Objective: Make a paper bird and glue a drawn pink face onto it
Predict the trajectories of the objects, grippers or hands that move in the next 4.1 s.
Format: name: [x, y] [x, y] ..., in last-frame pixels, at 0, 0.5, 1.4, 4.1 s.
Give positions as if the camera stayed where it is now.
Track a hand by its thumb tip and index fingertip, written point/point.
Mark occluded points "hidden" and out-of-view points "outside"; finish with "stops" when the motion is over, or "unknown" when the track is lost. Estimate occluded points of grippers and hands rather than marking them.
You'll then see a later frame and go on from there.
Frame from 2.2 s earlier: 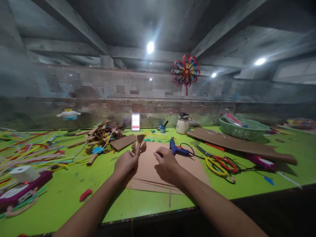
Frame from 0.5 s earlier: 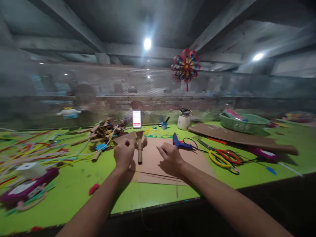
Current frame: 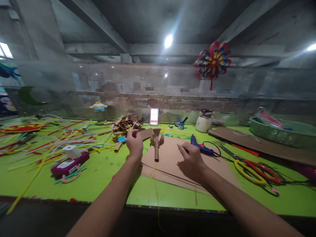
small brown paper piece: [145, 134] [146, 134] [144, 120] hidden
left hand: [137, 133]/[137, 131] [143, 132]/[141, 130] [139, 129]/[135, 129] [198, 177]/[200, 182]

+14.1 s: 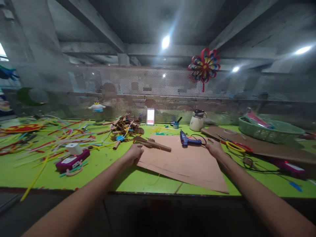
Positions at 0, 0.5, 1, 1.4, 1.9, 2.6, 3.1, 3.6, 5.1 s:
brown paper bird: [152, 144] [151, 147] [151, 147] [151, 147] [151, 147] [151, 147] [155, 150] [154, 149] [154, 145]
stack of brown paper sheets: [180, 161] [178, 160] [175, 161] [174, 159] [172, 157] [176, 158] [175, 157] [173, 158] [177, 156]
left hand: [147, 147]/[145, 147] [140, 153]/[139, 156] [159, 172]/[156, 176] [161, 171]/[161, 174] [164, 174]/[160, 168] [162, 156]/[156, 160] [158, 150]/[156, 154] [147, 138]/[147, 135] unknown
right hand: [203, 139]/[204, 139] [212, 146]/[210, 142] [211, 161]/[210, 162] [212, 162]/[210, 165] [186, 175]/[185, 170] [199, 171]/[201, 177] [195, 171]/[199, 177] [195, 173]/[198, 180] [201, 170]/[207, 179]

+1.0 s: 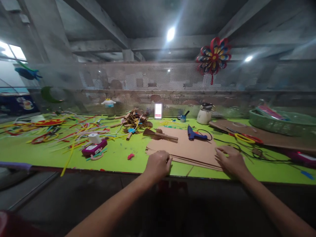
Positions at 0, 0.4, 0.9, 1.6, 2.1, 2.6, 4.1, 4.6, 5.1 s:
brown paper bird: [160, 136] [160, 136] [160, 136] [160, 136] [165, 139] [164, 138] [165, 132] stops
left hand: [169, 158]/[166, 161] [171, 157]/[171, 159] [174, 159]/[169, 154] [172, 144]/[166, 147] [167, 139]/[165, 143] [156, 129]/[156, 126] unknown
right hand: [219, 150]/[217, 150] [219, 151]/[217, 153] [194, 161]/[193, 157] [206, 158]/[209, 163] [203, 157]/[207, 163] [203, 159]/[205, 166] [209, 156]/[215, 165] [218, 158]/[216, 163] [215, 151]/[224, 157]

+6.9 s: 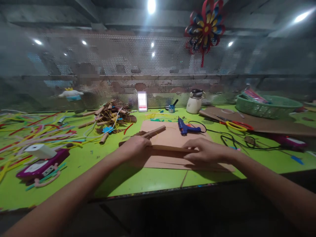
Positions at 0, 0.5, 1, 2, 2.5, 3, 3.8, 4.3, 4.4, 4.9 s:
right hand: [184, 153]/[181, 153] [189, 144]/[194, 149] [189, 145]/[185, 145] [182, 163]/[176, 153] [183, 165]/[175, 150] [184, 164]/[176, 148] [183, 162]/[178, 149] [183, 160]/[178, 147] stops

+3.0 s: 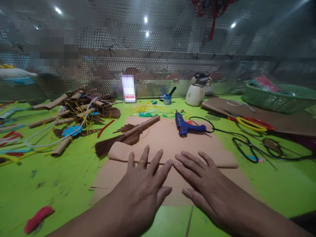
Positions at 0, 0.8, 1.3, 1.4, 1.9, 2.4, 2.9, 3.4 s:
right hand: [186, 193]/[173, 165] [185, 190]/[176, 164] [185, 190]/[177, 162] [185, 190]/[176, 162] [184, 188]/[174, 162] [185, 194]/[181, 162] [185, 193]/[182, 166] [184, 192]/[180, 166]

